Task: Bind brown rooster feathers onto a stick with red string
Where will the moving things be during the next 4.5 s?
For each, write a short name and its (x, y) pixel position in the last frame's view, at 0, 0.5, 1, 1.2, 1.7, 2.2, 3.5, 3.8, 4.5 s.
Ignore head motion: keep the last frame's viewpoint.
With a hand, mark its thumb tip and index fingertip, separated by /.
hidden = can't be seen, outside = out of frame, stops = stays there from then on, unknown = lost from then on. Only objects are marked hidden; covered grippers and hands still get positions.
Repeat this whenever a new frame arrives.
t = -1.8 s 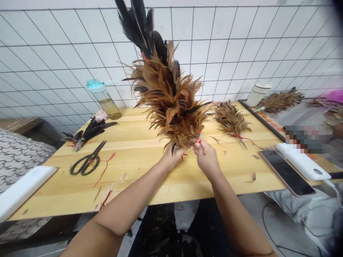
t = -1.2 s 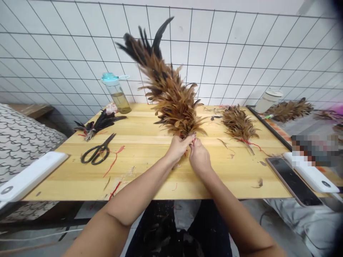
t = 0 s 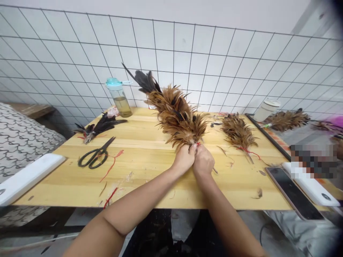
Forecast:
brown and black feather duster on a stick: (176, 116) (203, 107) (237, 151) (239, 155) (248, 162) (249, 162) (211, 98) (192, 103) (194, 112)
red binding string: (197, 145) (187, 143) hidden hidden hidden (193, 161) hidden hidden hidden
left hand: (196, 144)/(196, 151) (192, 143)/(190, 147) (195, 160)/(194, 162) (195, 164)/(193, 166) (201, 169)/(193, 168) (197, 170)/(191, 168) (200, 141)/(196, 146) unknown
right hand: (197, 146)/(195, 150) (186, 157)/(184, 155) (200, 159)/(189, 148) (199, 160)/(191, 149) (204, 162)/(203, 162) (201, 171)/(202, 158) (194, 146)/(190, 154) (190, 143)/(190, 150) (188, 142)/(189, 149)

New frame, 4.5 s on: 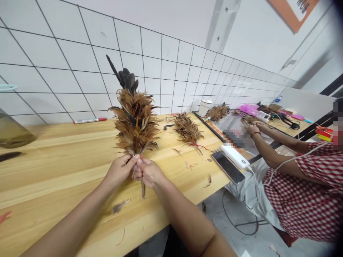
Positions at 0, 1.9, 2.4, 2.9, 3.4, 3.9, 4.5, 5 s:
brown and black feather duster on a stick: (134, 120) (128, 124) (114, 130) (116, 134) (119, 134) (141, 131) (164, 149) (168, 147)
red binding string: hidden hidden (126, 167) (127, 169) (127, 169) hidden hidden (129, 184)
left hand: (140, 157)/(134, 166) (141, 154)/(140, 161) (130, 150)/(131, 155) (130, 153)/(130, 158) (131, 156)/(129, 163) (139, 162)/(136, 167) (134, 178)/(134, 180) (137, 180)/(137, 182)
right hand: (134, 157)/(137, 164) (139, 161)/(136, 163) (147, 159)/(146, 161) (137, 173)/(137, 173) (135, 172)/(136, 173) (144, 160)/(143, 157) (138, 172)/(128, 164) (140, 175)/(140, 169)

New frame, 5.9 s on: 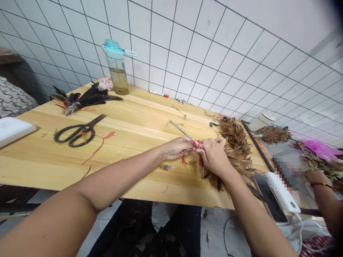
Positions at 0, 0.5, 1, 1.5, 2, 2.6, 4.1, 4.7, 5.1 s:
brown and black feather duster on a stick: (233, 164) (234, 170) (222, 179) (244, 178) (260, 172) (205, 100) (192, 108) (199, 112) (204, 119)
red binding string: (184, 158) (185, 150) (193, 152) (188, 160) (186, 153) (182, 144) (195, 140) (195, 145) (193, 144)
left hand: (198, 146)/(194, 150) (196, 146)/(193, 148) (194, 148)/(192, 151) (193, 155)/(188, 158) (193, 170)/(190, 168) (192, 136)/(188, 136) (198, 146)/(193, 146) (194, 145)/(192, 146) (192, 145)/(189, 147)
right hand: (197, 147)/(202, 151) (196, 151)/(201, 155) (191, 158)/(196, 161) (191, 168)/(196, 166) (196, 168)/(198, 172) (223, 125)/(221, 126) (192, 142)/(193, 149) (194, 142)/(195, 146) (197, 141)/(198, 146)

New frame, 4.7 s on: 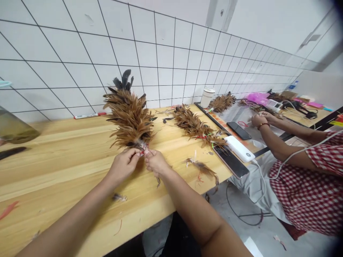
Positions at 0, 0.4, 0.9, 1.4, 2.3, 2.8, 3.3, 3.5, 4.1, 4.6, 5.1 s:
brown and black feather duster on a stick: (130, 118) (142, 121) (138, 118) (140, 119) (131, 121) (137, 118) (142, 116) (144, 115) (141, 117) (137, 116) (141, 118)
red binding string: (145, 152) (143, 152) (136, 151) (128, 148) (125, 155) (128, 151) (132, 148) (133, 146) (141, 162) (140, 164) (146, 164)
small tuft of brown feathers: (203, 168) (203, 168) (203, 168) (203, 168) (203, 168) (206, 166) (153, 127) (118, 127) hidden hidden hidden
left hand: (141, 154)/(142, 155) (140, 155)/(141, 157) (134, 150)/(136, 152) (120, 147)/(120, 151) (173, 155)/(173, 159) (194, 162)/(194, 161) (162, 135)/(158, 134) (132, 135)/(129, 137) (149, 146)/(144, 147) stops

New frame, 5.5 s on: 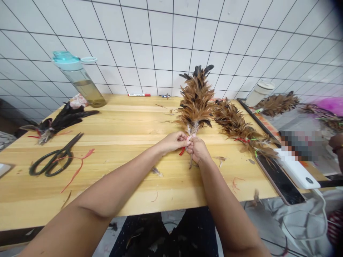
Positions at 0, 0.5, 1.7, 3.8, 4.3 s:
brown and black feather duster on a stick: (196, 102) (198, 102) (191, 107) hidden (187, 106)
red binding string: (183, 151) (179, 135) (179, 132) (193, 112) (177, 134)
left hand: (192, 142)/(187, 141) (182, 132)/(178, 138) (182, 124)/(179, 129) (192, 110)/(188, 116) (175, 137)/(177, 130)

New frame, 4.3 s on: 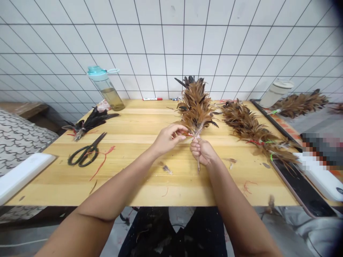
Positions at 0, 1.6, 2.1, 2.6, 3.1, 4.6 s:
brown and black feather duster on a stick: (196, 109) (166, 109) (150, 125) (169, 104) hidden (201, 111)
red binding string: (186, 134) (184, 139) (186, 138) (188, 137) (183, 137) (165, 138)
left hand: (184, 137)/(187, 131) (184, 131)/(183, 135) (187, 135)/(184, 139) (184, 138)/(182, 142) (180, 135)/(180, 139) (155, 145)/(156, 146)
right hand: (195, 137)/(198, 142) (186, 143)/(184, 146) (187, 147)/(185, 149) (193, 140)/(191, 143) unknown

